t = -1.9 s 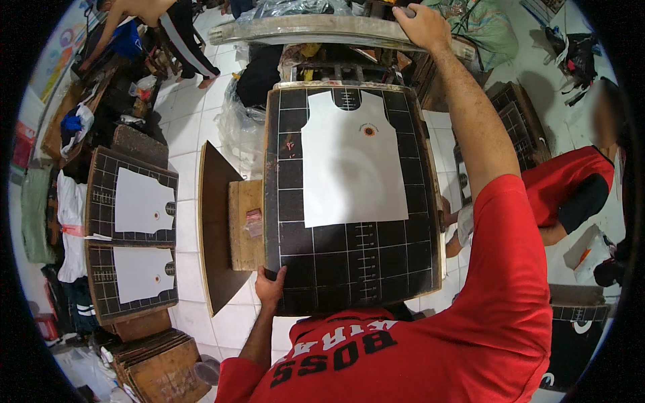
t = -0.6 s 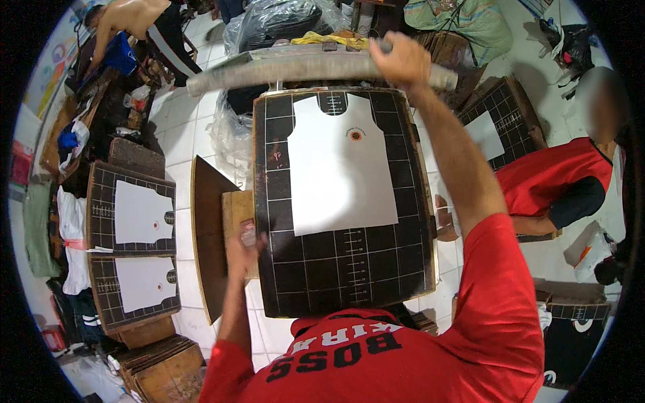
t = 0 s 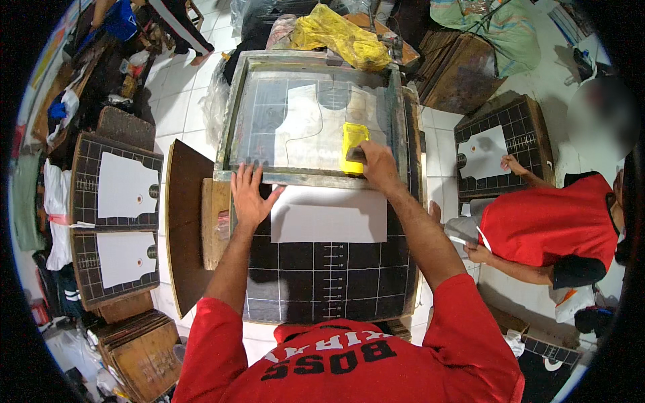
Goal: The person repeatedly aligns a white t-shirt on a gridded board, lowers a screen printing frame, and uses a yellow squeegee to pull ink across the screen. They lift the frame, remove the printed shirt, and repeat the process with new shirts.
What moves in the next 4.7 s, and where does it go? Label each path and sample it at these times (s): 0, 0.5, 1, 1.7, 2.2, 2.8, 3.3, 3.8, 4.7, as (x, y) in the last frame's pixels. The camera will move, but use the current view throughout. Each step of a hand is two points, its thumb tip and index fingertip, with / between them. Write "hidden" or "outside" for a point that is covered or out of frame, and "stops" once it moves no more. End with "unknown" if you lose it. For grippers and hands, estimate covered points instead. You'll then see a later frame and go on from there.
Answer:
screen printing frame: (312, 119) (313, 120) (311, 120) (318, 115) (367, 42) (321, 12) (325, 13) (323, 5) (330, 18)
small squeegee: (358, 155) (358, 121) (356, 120) (366, 161) (404, 89) (446, 1) (431, 2) outside (418, 1)
gridded board with white shirt: hidden hidden hidden hidden hidden (188, 222) (176, 216) (159, 231) (323, 207)
left hand: (276, 188)/(256, 167) (278, 191)/(258, 168) (278, 191)/(258, 168) (269, 179)/(248, 157) outside (179, 234)/(186, 237) (174, 234)/(166, 228) (169, 320)/(162, 314) (247, 280)/(228, 273)
right hand: (364, 159)/(361, 152) (365, 124)/(362, 117) (364, 123)/(361, 115) (353, 160)/(371, 154) outside outside/(447, 8) outside outside outside

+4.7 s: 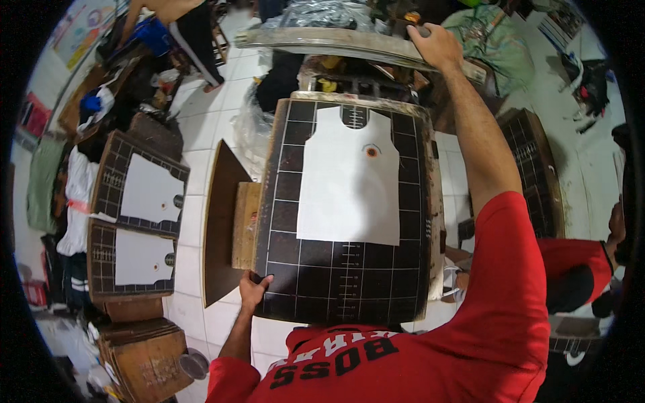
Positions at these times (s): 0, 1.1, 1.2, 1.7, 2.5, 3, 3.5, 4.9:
screen printing frame: (358, 46) (352, 38) (358, 50) (345, 134) (340, 133) (336, 131) (335, 132) (336, 82)
small squeegee: (422, 31) (417, 33) (417, 33) (376, 169) (393, 141) (388, 147) (382, 148) (417, 83)
left hand: (273, 276)/(254, 270) (277, 272)/(251, 262) (277, 248)/(247, 233) (271, 172)/(265, 174) (300, 198)/(290, 169) (303, 196)/(292, 169) (302, 198)/(292, 170) (279, 108)/(262, 82)
right hand: (409, 29)/(425, 23) (404, 12)/(417, 16) (403, 31)/(416, 31) (373, 171)/(379, 167) (392, 145)/(398, 140) (391, 153)/(392, 144) (392, 154)/(387, 144) (401, 79)/(417, 84)

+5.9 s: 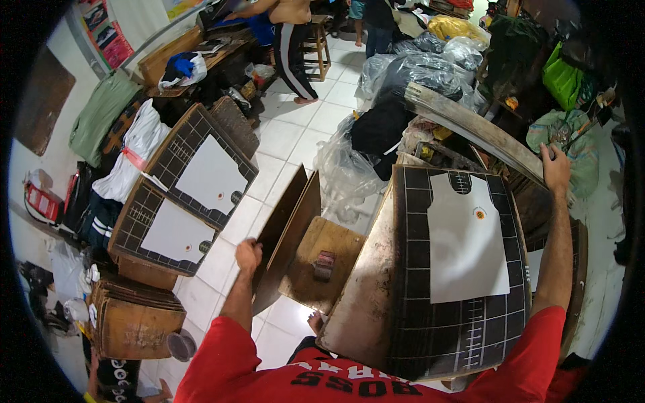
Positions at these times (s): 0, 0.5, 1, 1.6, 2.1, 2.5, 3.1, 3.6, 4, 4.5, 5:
screen printing frame: (476, 131) (485, 128) (487, 141) (484, 143) (479, 141) (483, 151) (439, 209) (436, 208) (435, 210) (440, 211) (463, 165)
small squeegee: (550, 152) (540, 132) (536, 144) (536, 150) (537, 154) (537, 158) (456, 249) (466, 224) (463, 230) (455, 256) (535, 190)
gridded board with white shirt: (277, 232) (339, 237) (407, 275) (421, 286) (419, 287) (425, 281) stops
left hand: (260, 243)/(255, 241) (294, 337)/(305, 328) (340, 346)/(330, 325) (335, 324)/(314, 315) (336, 323)/(314, 311) (340, 298)/(323, 279) (372, 232)/(363, 226) (382, 249)/(381, 228) (381, 251)/(380, 230) (388, 248)/(385, 228) (347, 184)/(335, 165)
right hand: (541, 145)/(552, 146) (534, 130)/(541, 127) (530, 140)/(537, 138) (536, 143)/(540, 151) (539, 133)/(544, 142) (528, 155)/(535, 153) (459, 254)/(461, 247) (469, 228)/(470, 221) (469, 238)/(468, 228) (459, 266)/(461, 254) (527, 181)/(534, 184)

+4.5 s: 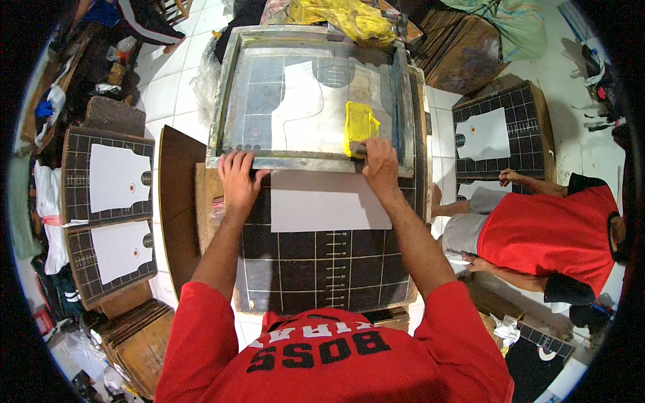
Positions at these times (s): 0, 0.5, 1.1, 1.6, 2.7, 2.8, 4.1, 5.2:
screen printing frame: (314, 101) (306, 32) outside outside outside outside (346, 6) hidden
small squeegee: (359, 149) (446, 34) (456, 4) outside outside outside hidden hidden
gridded board with white shirt: hidden hidden hidden (146, 218) (298, 199) (298, 194) (330, 196) (329, 193)
left hand: (267, 170)/(252, 150) (164, 134)/(142, 125) (168, 219)/(164, 214) (151, 229)/(145, 223) (258, 285)/(232, 265) (239, 273)/(218, 266) (252, 278)/(233, 268) (249, 278)/(226, 270)
right hand: (371, 159)/(366, 145) (422, 21)/(441, 28) outside outside outside outside outside outside

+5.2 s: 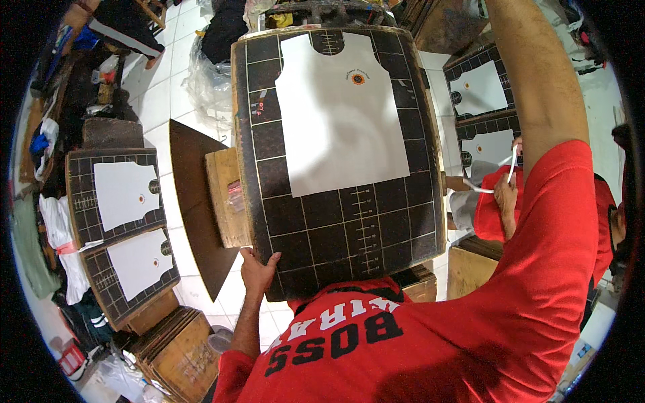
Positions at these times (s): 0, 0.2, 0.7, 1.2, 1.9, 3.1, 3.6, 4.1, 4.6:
screen printing frame: hidden hidden (327, 38) (314, 70) (310, 72) outside outside outside outside
small squeegee: hidden hidden (392, 47) (363, 99) (361, 83) hidden outside outside outside
gridded board with white shirt: (193, 207) (193, 207) (193, 207) (193, 207) (193, 207) (197, 208) (183, 149) (288, 172) (298, 165)
left hand: (277, 254)/(252, 252) (278, 252)/(253, 250) (189, 107)/(206, 99) (289, 142)/(260, 122) (288, 150)/(263, 125) (187, 198)/(175, 188) (175, 260)/(167, 233) (343, 301)/(346, 283) (227, 243)/(220, 252)
right hand: outside outside (374, 43)/(394, 40) (372, 104)/(368, 96) (372, 85)/(366, 77) outside outside outside outside

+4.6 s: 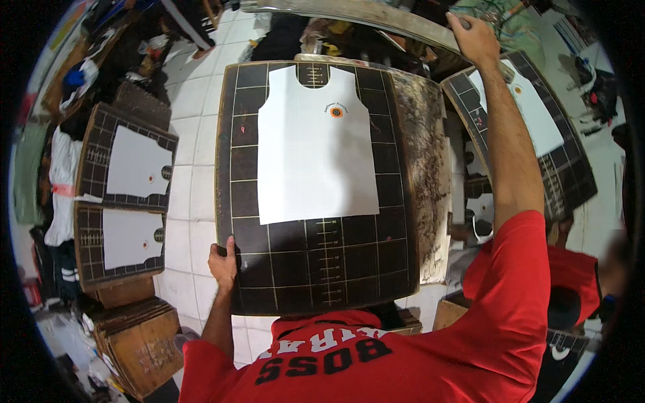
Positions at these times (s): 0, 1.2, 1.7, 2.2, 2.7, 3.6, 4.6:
screen printing frame: (368, 16) hidden hidden outside outside (388, 63) (357, 103)
small squeegee: (464, 22) hidden hidden outside (455, 10) (430, 63) (393, 104)
gridded board with white shirt: (317, 186) (360, 189) (361, 188) (365, 184) stops
left hand: (234, 237)/(223, 246) (282, 233)/(260, 231) (282, 235)/(257, 228) (312, 185)/(289, 160) (388, 95)/(377, 77) (309, 74)/(313, 68) (321, 168)/(315, 138)
right hand: (448, 19)/(462, 14) outside outside outside outside (420, 64)/(434, 67) (398, 109)/(395, 104)

